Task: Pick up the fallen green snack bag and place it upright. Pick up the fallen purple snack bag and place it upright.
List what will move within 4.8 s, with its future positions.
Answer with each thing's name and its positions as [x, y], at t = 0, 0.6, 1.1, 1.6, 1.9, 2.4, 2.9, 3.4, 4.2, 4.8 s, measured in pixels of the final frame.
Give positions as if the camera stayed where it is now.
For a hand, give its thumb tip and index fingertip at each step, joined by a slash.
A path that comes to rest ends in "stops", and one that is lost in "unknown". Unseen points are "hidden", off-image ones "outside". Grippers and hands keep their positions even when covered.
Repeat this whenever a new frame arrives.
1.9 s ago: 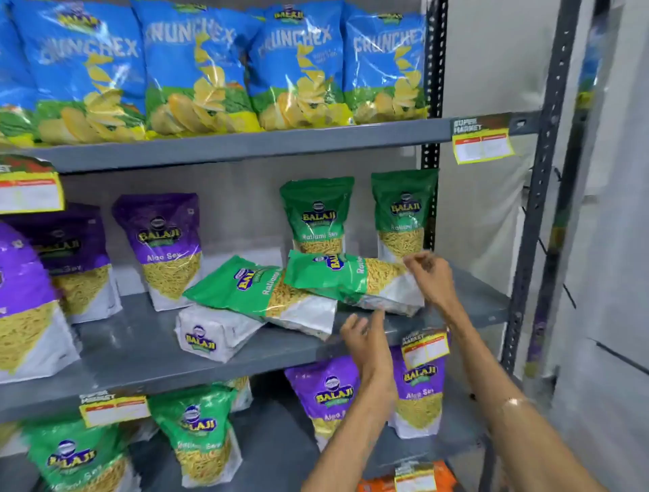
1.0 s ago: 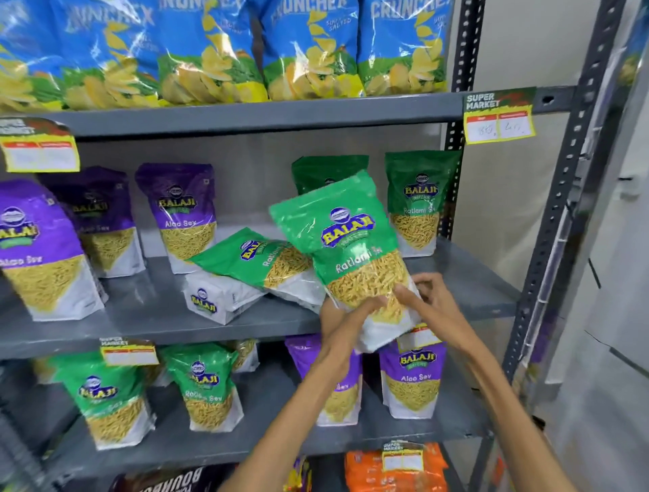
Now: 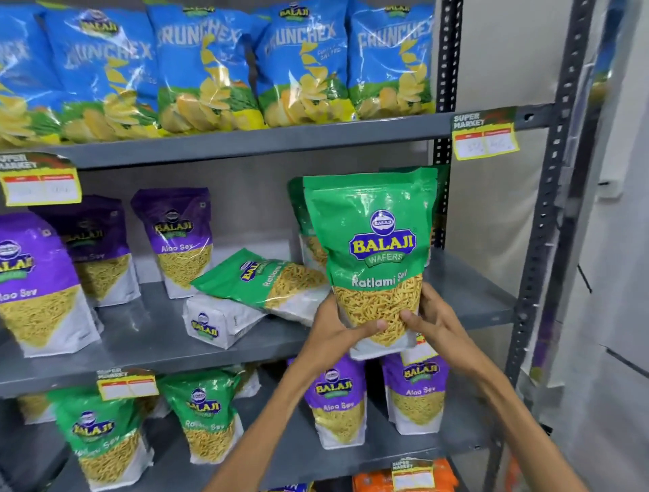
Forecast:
green Ratlami Sev snack bag: [372, 261] [426, 233] stops
green Ratlami Sev snack bag: [268, 285] [268, 285] [268, 285] [277, 288] [279, 285] [275, 278] [260, 284] [334, 249] [337, 240] [337, 240]
purple Aloo Sev snack bag: [222, 319] [222, 319] [222, 319] [222, 319] [222, 319] [222, 319] [222, 319] [222, 319] [222, 319] [226, 303]
left hand: [382, 327]/[363, 288] [434, 277]/[414, 255] [408, 278]/[383, 251] [298, 287]/[288, 299] [301, 286]/[295, 294] [262, 323]/[257, 303] [236, 351]/[232, 306] [320, 298]/[317, 272] [288, 296]/[279, 268] [212, 295]/[205, 305]
right hand: [398, 314]/[397, 283] [444, 262]/[444, 247] [451, 263]/[463, 249] [306, 261]/[303, 268] [303, 269]/[304, 277] [292, 321]/[311, 301] [278, 344]/[304, 308] [351, 294]/[358, 262] [346, 302]/[356, 292] [230, 284]/[257, 311]

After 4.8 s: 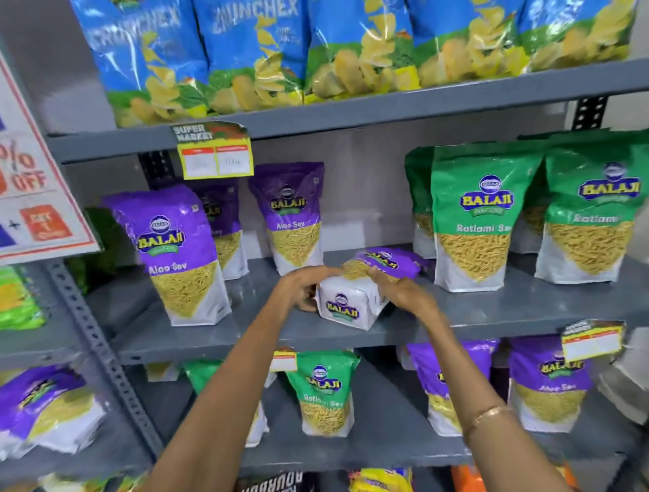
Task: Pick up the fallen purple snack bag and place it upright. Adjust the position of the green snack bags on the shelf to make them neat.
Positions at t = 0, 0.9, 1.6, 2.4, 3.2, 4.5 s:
purple Aloo Sev snack bag: [365, 284] [361, 287] [356, 277] [286, 246] [287, 248] [295, 246]
left hand: [348, 275]/[342, 285] [351, 362]/[317, 316] [346, 334]/[320, 299] [286, 305]/[267, 270] [278, 313]/[273, 290] [480, 288]/[419, 248]
right hand: [369, 264]/[382, 293] [399, 338]/[413, 294] [371, 323]/[382, 281] [298, 289]/[314, 263] [299, 315]/[313, 279] [482, 287]/[509, 252]

